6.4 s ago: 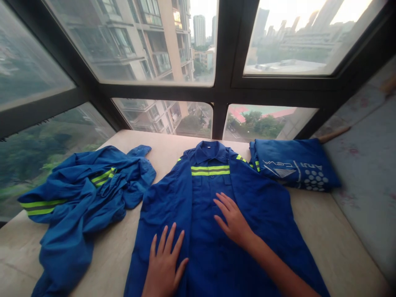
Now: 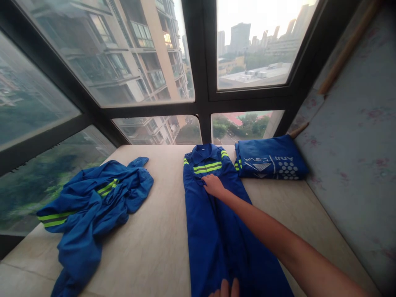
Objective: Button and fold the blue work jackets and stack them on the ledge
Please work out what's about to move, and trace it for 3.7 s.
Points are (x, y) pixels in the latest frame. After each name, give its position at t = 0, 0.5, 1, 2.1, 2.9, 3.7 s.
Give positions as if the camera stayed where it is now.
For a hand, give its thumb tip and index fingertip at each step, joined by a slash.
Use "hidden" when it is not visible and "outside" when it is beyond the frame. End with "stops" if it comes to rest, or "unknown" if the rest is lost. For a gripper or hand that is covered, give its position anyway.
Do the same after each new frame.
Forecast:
blue work jacket with reflective stripes: (224, 227) (228, 229) (227, 225) (231, 231) (231, 232) (232, 235)
right hand: (204, 185)/(201, 180) (205, 185)/(201, 181) (204, 196)/(201, 189) outside/(260, 292) outside/(268, 287) outside

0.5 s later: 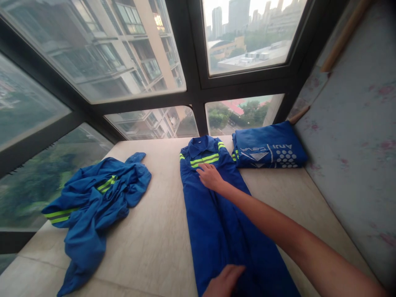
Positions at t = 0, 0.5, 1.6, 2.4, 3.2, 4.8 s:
blue work jacket with reflective stripes: (224, 219) (222, 215) (227, 221) (226, 221) (227, 224) (214, 209)
left hand: (239, 293)/(240, 267) (225, 268)/(228, 243) outside/(239, 287) outside outside (175, 217)/(189, 216)
right hand: (200, 178)/(197, 174) (201, 188)/(197, 181) outside/(253, 274) (273, 287)/(261, 269) outside/(252, 295) (204, 189)/(205, 178)

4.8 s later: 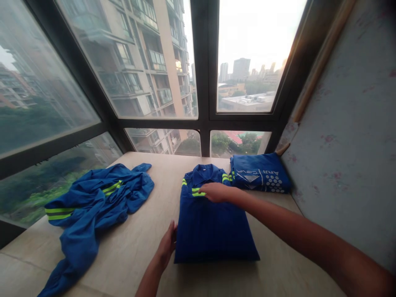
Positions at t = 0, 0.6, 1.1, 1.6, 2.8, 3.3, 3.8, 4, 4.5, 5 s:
blue work jacket with reflective stripes: (212, 216) (213, 213) (213, 213) (212, 213) (215, 228) (217, 246) (215, 240) (215, 240) (213, 227) (209, 208)
left hand: (177, 220)/(188, 223) (193, 220)/(194, 217) (190, 224)/(189, 221) (191, 247)/(188, 241) (204, 235)/(206, 218) (197, 250)/(198, 230) (175, 250)/(190, 238) (170, 256)/(192, 249) (181, 258)/(193, 235) (182, 214)/(184, 219)
right hand: (206, 194)/(207, 187) (238, 212)/(241, 206) (232, 207)/(236, 196) (242, 231)/(243, 218) (230, 222)/(224, 212) (242, 237)/(233, 226) (256, 240)/(244, 238) (254, 242)/(242, 242) (248, 242)/(235, 232) (236, 199)/(234, 201)

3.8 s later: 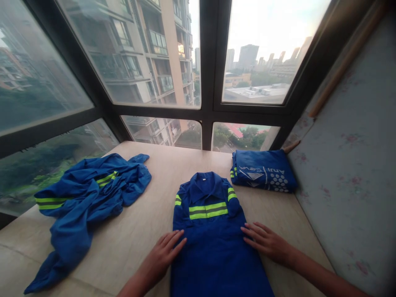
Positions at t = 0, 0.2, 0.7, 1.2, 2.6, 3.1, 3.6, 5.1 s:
blue work jacket with reflective stripes: (214, 239) (214, 239) (212, 225) (208, 206) hidden (244, 212) (262, 166) (266, 166)
left hand: (171, 247)/(188, 236) (166, 253)/(190, 248) (177, 255)/(191, 233) (180, 210)/(182, 215) unknown
right hand: (257, 241)/(245, 239) (256, 244)/(242, 244) (248, 243)/(235, 232) (238, 197)/(235, 199) unknown

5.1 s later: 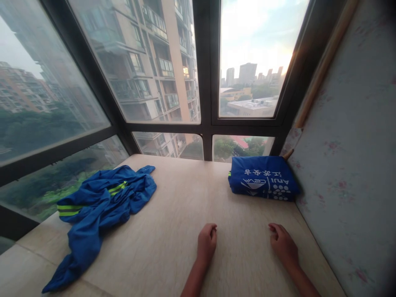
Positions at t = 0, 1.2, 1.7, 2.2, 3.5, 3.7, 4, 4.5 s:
blue work jacket with reflective stripes: (104, 208) hidden (148, 191) (181, 201) (199, 234) (202, 237) (203, 236) (200, 220)

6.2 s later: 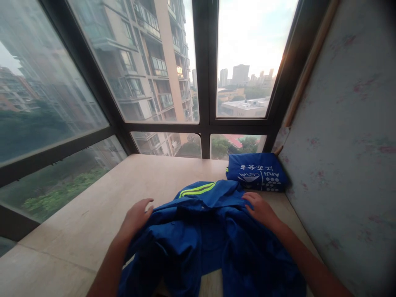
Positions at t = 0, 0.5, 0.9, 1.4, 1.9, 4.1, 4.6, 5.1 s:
blue work jacket with reflective stripes: (207, 235) (210, 235) (209, 231) (205, 232) (211, 241) (187, 201) (187, 201) (190, 214)
left hand: (154, 205)/(155, 201) (178, 216)/(177, 211) (164, 198)/(168, 196) (151, 191)/(150, 190) (156, 241)/(163, 237) unknown
right hand: (245, 203)/(245, 198) (241, 201)/(235, 195) (245, 181)/(238, 179) (247, 173)/(248, 172) (264, 231)/(257, 233) (205, 222)/(200, 209) (209, 227)/(203, 213) (234, 233)/(222, 223)

